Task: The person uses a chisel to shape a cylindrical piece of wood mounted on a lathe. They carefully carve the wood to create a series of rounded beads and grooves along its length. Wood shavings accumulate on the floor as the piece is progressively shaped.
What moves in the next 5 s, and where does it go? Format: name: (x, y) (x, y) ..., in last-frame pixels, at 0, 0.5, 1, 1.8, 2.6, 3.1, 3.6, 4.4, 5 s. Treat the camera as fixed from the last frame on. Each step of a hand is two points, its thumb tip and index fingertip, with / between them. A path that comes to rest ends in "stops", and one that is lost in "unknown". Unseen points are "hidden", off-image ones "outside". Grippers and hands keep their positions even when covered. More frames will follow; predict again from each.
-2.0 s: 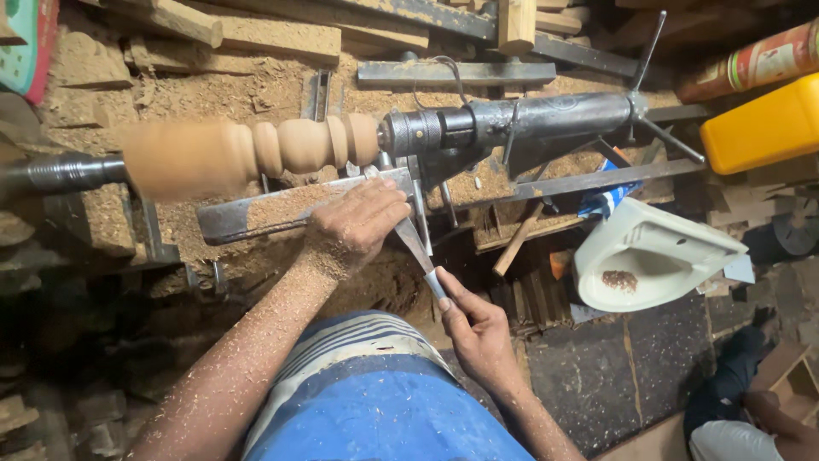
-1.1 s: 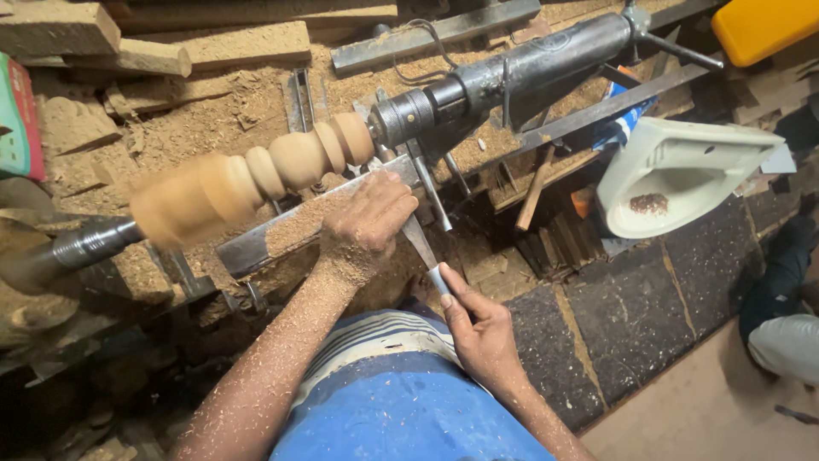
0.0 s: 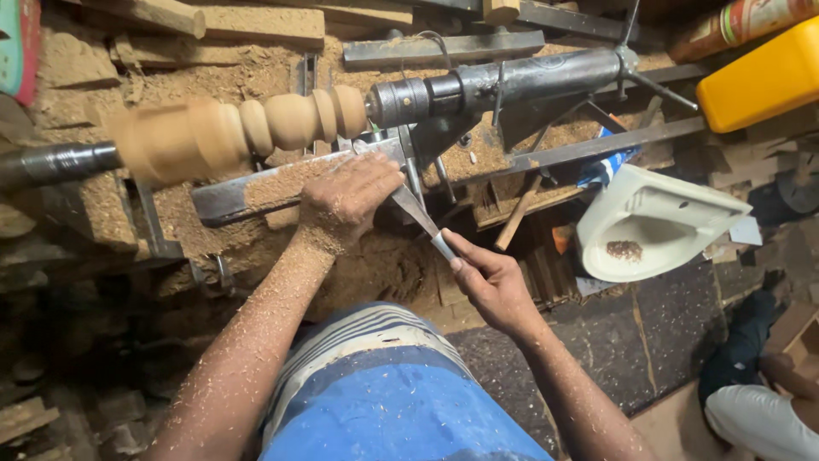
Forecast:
metal chisel with grey-collared handle: (415, 210) (414, 212) (412, 217) (401, 226) (393, 226) (416, 207) (415, 205) (417, 212) (411, 218)
left hand: (379, 183)/(398, 175) (387, 180)/(401, 175) (385, 186)/(401, 175) (377, 188)/(399, 175) (382, 185)/(395, 180) (384, 179)/(400, 171) (386, 172)/(399, 168) (393, 175)/(403, 169) (390, 180)/(402, 167)
right hand: (454, 266)/(446, 234) (450, 270)/(444, 238) (443, 277)/(441, 248) (420, 290)/(421, 264) (402, 290)/(411, 258) (452, 268)/(447, 235) (452, 263)/(446, 231) (451, 276)/(449, 247) (438, 286)/(439, 260)

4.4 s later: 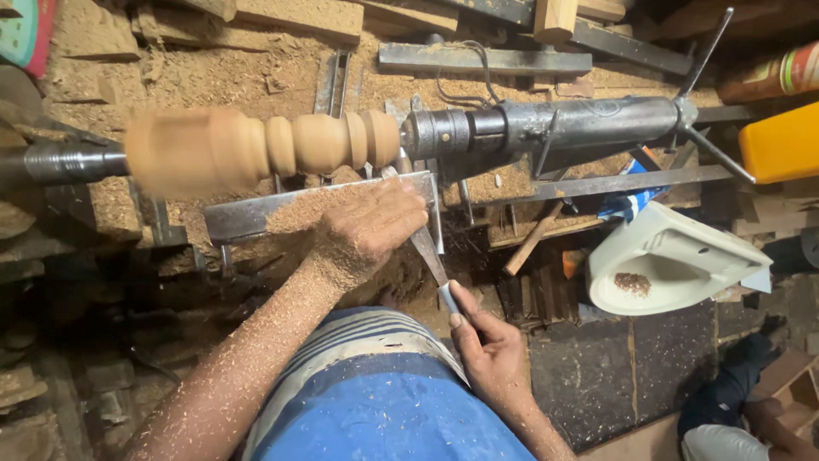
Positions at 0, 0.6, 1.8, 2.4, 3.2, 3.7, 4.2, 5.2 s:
metal chisel with grey-collared handle: (429, 255) (421, 260) (403, 263) (404, 256) (435, 241) (433, 243) (430, 248) (412, 256)
right hand: (453, 322)/(455, 289) (438, 329)/(443, 300) (403, 333)/(417, 303) (406, 322)/(419, 289) (467, 299)/(465, 265) (463, 306)/(461, 273) (455, 312)/(456, 279) (418, 323)/(428, 291)

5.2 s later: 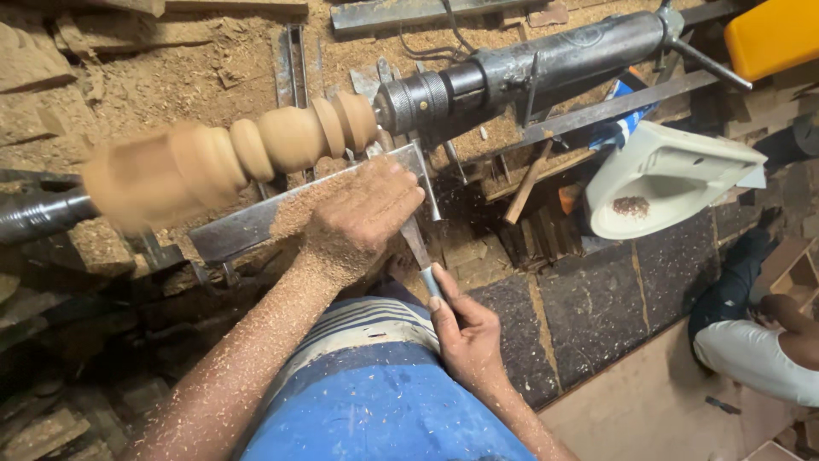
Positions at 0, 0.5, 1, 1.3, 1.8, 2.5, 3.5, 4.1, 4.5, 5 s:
metal chisel with grey-collared handle: (416, 242) (408, 244) (408, 242) (407, 239) (410, 238) (422, 215) (433, 195) (396, 247) (394, 242) (409, 227)
left hand: (398, 211)/(416, 192) (399, 212)/(416, 191) (402, 209)/(414, 195) (399, 206)/(413, 195) (400, 206)/(415, 192) (393, 191)/(410, 177) (397, 182)/(410, 168) (384, 215)/(397, 203) (381, 213)/(395, 200) (382, 202)/(398, 192)
right hand: (433, 303)/(438, 271) (418, 308)/(427, 274) (415, 305)/(425, 268) (418, 302)/(426, 266) (424, 299)/(430, 264) (458, 270)/(451, 234) (480, 236)/(467, 202) (415, 309)/(418, 270) (412, 306)/(416, 265) (441, 282)/(437, 244)

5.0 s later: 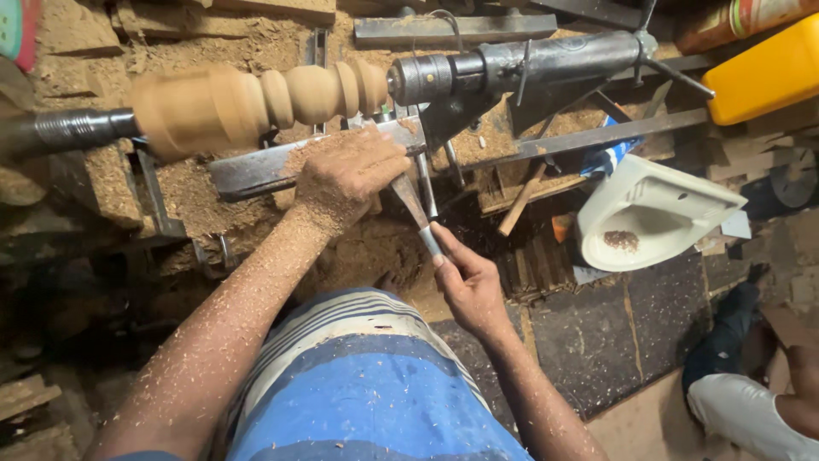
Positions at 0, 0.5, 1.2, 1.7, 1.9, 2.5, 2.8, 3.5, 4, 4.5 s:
metal chisel with grey-collared handle: (411, 201) (409, 233) (390, 213) (386, 204) (384, 209) (366, 218) (361, 218) (364, 243) (380, 184) (356, 151)
left hand: (390, 169)/(404, 161) (381, 214)/(395, 199) (365, 188)/(377, 174) (363, 176)/(373, 163) (360, 180)/(372, 165) (354, 184)/(368, 168) (347, 185)/(361, 175) (341, 219)/(366, 206) (228, 359)/(226, 346) (249, 354)/(245, 348)
right hand: (437, 261)/(434, 227) (442, 287)/(442, 253) (417, 277)/(417, 238) (411, 267)/(412, 231) (405, 275)/(409, 241) (372, 285)/(385, 253) (361, 285)/(377, 253) (359, 307)/(378, 274) (383, 225)/(390, 221) (343, 206)/(343, 180)

